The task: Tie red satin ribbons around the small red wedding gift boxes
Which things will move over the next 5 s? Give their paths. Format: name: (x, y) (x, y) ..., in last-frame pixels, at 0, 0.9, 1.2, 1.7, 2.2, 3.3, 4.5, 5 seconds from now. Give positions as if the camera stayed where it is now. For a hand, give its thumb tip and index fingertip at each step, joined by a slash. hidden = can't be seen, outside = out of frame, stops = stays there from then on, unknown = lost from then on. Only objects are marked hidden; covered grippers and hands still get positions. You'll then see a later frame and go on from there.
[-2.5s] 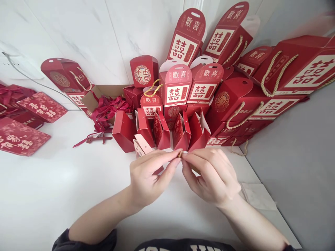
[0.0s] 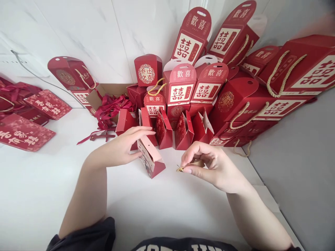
small gift box with cartoon bride and groom: (151, 158) (169, 162) (168, 167) (167, 165) (164, 163) (169, 165) (174, 170) (175, 169)
gold ribbon strap: (193, 165) (191, 188) (191, 198) (179, 170) (173, 154) (176, 153) (169, 152) (171, 151)
left hand: (141, 151)/(155, 135) (162, 156)/(171, 156) (160, 144)/(170, 148) (171, 180)/(184, 151) (164, 150)/(160, 156) (171, 156)/(173, 158) (169, 165)/(165, 159) (169, 164)/(166, 158)
right hand: (183, 171)/(186, 165) (173, 206)/(177, 217) (198, 195)/(200, 208) (181, 175)/(180, 182) (178, 156)/(175, 161) (180, 152)/(178, 151) (176, 151)/(175, 155) (178, 148)/(178, 150)

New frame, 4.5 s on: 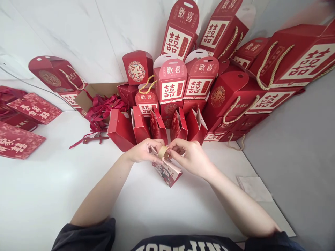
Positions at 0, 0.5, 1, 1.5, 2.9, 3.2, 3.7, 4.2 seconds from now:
left hand: (163, 165)/(160, 159) (163, 164)/(161, 158) (162, 164)/(159, 157) (165, 160)/(162, 146) (164, 156)/(164, 160) (166, 154)/(167, 158) (163, 157)/(164, 162) (163, 158)/(168, 159)
right hand: (170, 150)/(169, 154) (171, 147)/(171, 149) (170, 149)/(169, 150) (168, 155)/(168, 155) (170, 152)/(172, 156) (170, 152)/(173, 155) (170, 158)/(174, 158) (173, 158)/(175, 158)

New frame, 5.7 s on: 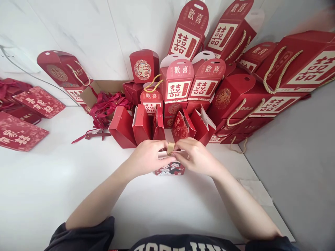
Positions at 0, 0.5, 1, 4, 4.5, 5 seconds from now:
small gift box with cartoon bride and groom: (171, 166) (169, 170) (169, 168) (18, 131) stops
gold ribbon strap: (170, 147) (172, 149) (171, 145) outside stops
left hand: (174, 159)/(172, 156) (166, 152)/(167, 157) (173, 154)/(172, 155) (62, 139)/(24, 137) (112, 98)/(111, 102) unknown
right hand: (175, 153)/(178, 156) (176, 153)/(180, 156) (173, 153)/(176, 150) (195, 145)/(192, 148) (207, 140)/(203, 143) (210, 137)/(206, 141)

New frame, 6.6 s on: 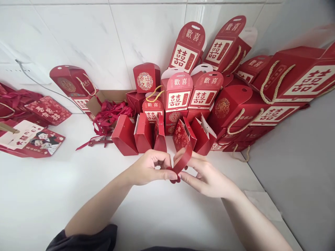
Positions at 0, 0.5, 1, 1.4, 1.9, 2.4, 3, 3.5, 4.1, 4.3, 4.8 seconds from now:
red ribbon strap: (183, 160) (176, 162) (170, 208) (193, 210) (190, 215) outside (153, 215) (153, 214) (158, 189) (156, 179) (167, 168)
small plain red gift box with window: (124, 136) (124, 136) (124, 136) (124, 136) (119, 135) (136, 167) (165, 168) (165, 167) (164, 164) (164, 166) (167, 171)
left hand: (179, 177)/(170, 176) (172, 179)/(170, 176) (174, 179)/(178, 179) (145, 145)/(145, 139) (110, 134)/(104, 136) (123, 158)/(122, 161) (159, 170)/(167, 165) (157, 165)/(160, 159) (166, 157)/(171, 149) (166, 155)/(171, 156) (169, 162)/(170, 162)
right hand: (180, 173)/(177, 176) (184, 174)/(181, 173) (186, 188)/(181, 186) (194, 179)/(188, 178) (194, 177)/(188, 177) (190, 204)/(182, 203) (170, 196)/(174, 206) (172, 194)/(176, 206) (173, 175)/(176, 186) (173, 169)/(172, 176) (179, 161)/(173, 164)

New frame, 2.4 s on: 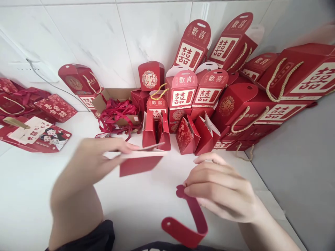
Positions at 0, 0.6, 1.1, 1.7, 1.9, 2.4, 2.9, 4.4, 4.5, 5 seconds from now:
red ribbon strap: (195, 237) (158, 207) (157, 206) (162, 183) (160, 173) (171, 163) (169, 158) (182, 155) (179, 162) (171, 163)
small plain red gift box with window: (141, 160) (169, 163) (169, 162) (168, 159) (168, 161) (171, 166) (171, 167) (177, 173) (182, 178) (181, 175)
left hand: (129, 152)/(128, 155) (163, 165)/(171, 160) (161, 160)/(163, 155) (170, 153)/(175, 146) (170, 151)/(174, 153) (172, 157)/(173, 158) (167, 158)/(172, 160) (175, 173)/(171, 170) (173, 179)/(170, 174) (171, 178)/(168, 171)
right hand: (195, 196)/(186, 195) (174, 190)/(178, 199) (176, 188)/(180, 200) (177, 170)/(179, 181) (177, 164)/(176, 171) (183, 157)/(177, 159) (179, 156)/(176, 157) (180, 165)/(173, 150) (188, 161)/(179, 148) (181, 163)/(174, 166)

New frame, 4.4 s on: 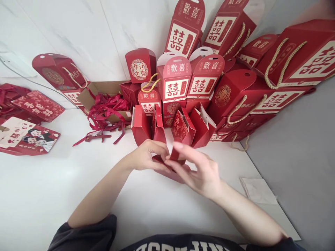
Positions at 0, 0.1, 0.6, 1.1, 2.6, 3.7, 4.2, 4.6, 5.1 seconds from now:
red ribbon strap: (175, 152) (173, 160) (166, 159) (167, 157) (167, 141) (165, 141) (165, 142) (166, 142) (167, 139)
small plain red gift box with window: (171, 172) (177, 175) (176, 173) (172, 170) (167, 161) (166, 161) (167, 159) stops
left hand: (170, 170)/(166, 167) (168, 177)/(165, 171) (166, 176)/(163, 168) (169, 169)/(157, 159) (169, 149)/(163, 159) (164, 146)/(167, 147) (165, 148)/(167, 148) (166, 151)/(168, 152) (165, 147)/(166, 151)
right hand: (174, 162)/(164, 148) (182, 158)/(172, 145) (175, 159)/(168, 162) (173, 158)/(167, 162) (174, 147)/(173, 149) (171, 150)/(171, 144) (171, 148)/(173, 147) (171, 148)/(173, 150) (173, 145)/(173, 148)

